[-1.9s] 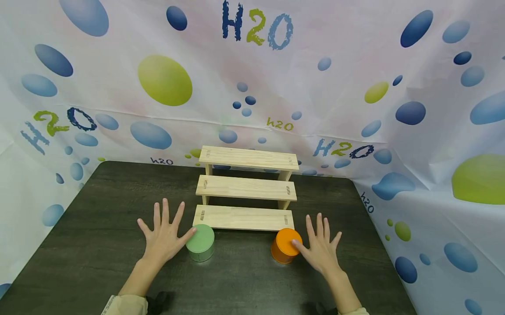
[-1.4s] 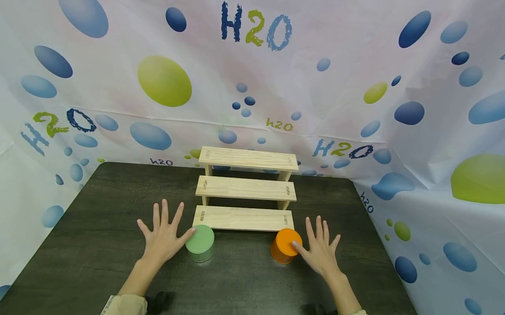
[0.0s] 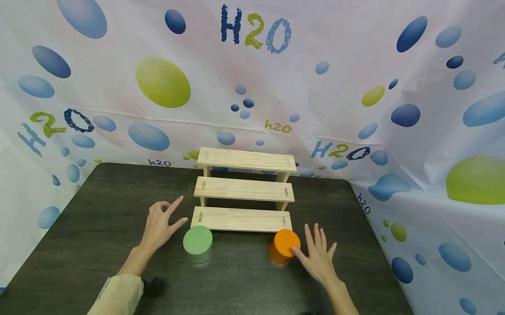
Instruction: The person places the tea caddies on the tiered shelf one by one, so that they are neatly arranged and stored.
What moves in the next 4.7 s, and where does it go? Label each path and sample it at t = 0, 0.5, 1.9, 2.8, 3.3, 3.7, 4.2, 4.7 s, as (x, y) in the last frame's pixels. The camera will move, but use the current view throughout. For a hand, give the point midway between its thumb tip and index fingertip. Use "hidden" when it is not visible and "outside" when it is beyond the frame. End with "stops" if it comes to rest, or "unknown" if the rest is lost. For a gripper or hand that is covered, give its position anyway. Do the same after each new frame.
left hand: (183, 209) (189, 205) (195, 205) stops
right hand: (299, 236) (298, 237) (292, 242) stops

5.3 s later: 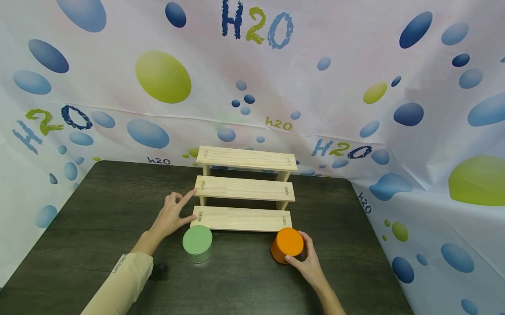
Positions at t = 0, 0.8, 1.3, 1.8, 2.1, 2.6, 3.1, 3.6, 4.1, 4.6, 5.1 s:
orange cylindrical tea caddy: (287, 246) (290, 244) (292, 241) (293, 240) (294, 240) (294, 237) (293, 234) (291, 228) (290, 224) stops
right hand: (292, 243) (295, 241) (298, 240) (298, 238) (298, 237) (299, 236) (299, 232) (295, 226) (294, 222) stops

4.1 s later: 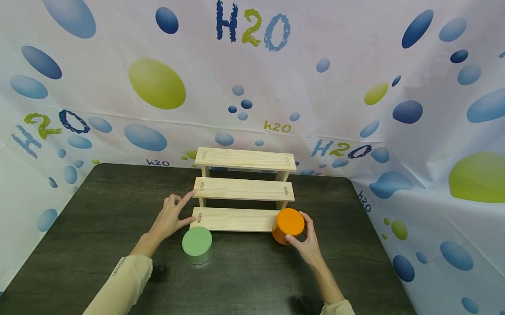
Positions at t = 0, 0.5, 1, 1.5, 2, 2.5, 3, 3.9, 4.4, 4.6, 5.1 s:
orange cylindrical tea caddy: (289, 226) (287, 225) (287, 223) (287, 221) (286, 220) (285, 217) stops
right hand: (293, 224) (292, 223) (292, 220) (291, 218) (291, 218) (290, 215) (290, 214) (290, 212) (290, 212) (290, 213) (294, 215)

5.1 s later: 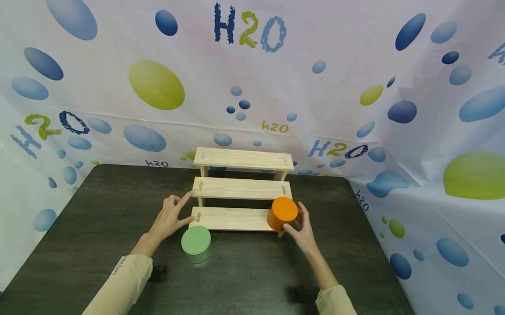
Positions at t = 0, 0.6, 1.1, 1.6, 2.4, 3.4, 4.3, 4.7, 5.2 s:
right hand: (292, 214) (295, 220) (298, 225) (295, 230) (287, 236) (268, 237) (253, 237) (246, 239) (237, 241)

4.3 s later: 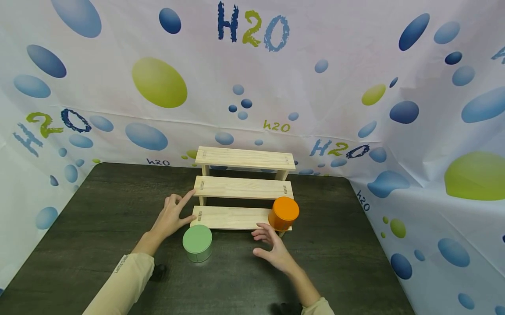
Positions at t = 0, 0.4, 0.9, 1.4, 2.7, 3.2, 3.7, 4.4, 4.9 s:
right hand: (254, 237) (247, 239) (238, 240) (232, 241) (216, 239) (212, 240) (206, 241) (201, 240) (199, 239)

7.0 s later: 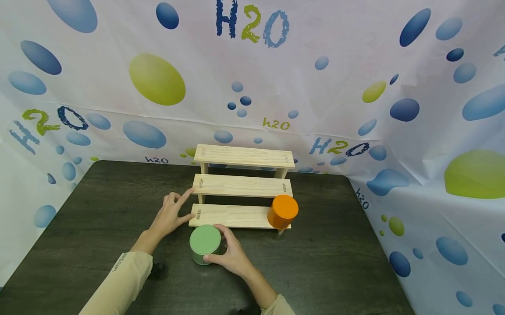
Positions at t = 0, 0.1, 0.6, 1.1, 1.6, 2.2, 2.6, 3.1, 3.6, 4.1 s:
green cylindrical tea caddy: (205, 244) (206, 244) (208, 242) (213, 235) (219, 228) (225, 224) (227, 222) (229, 220) (232, 219) (233, 217)
right hand: (207, 241) (208, 240) (210, 238) (216, 232) (222, 225) (228, 221) (231, 220) (234, 218) (235, 217) (237, 215)

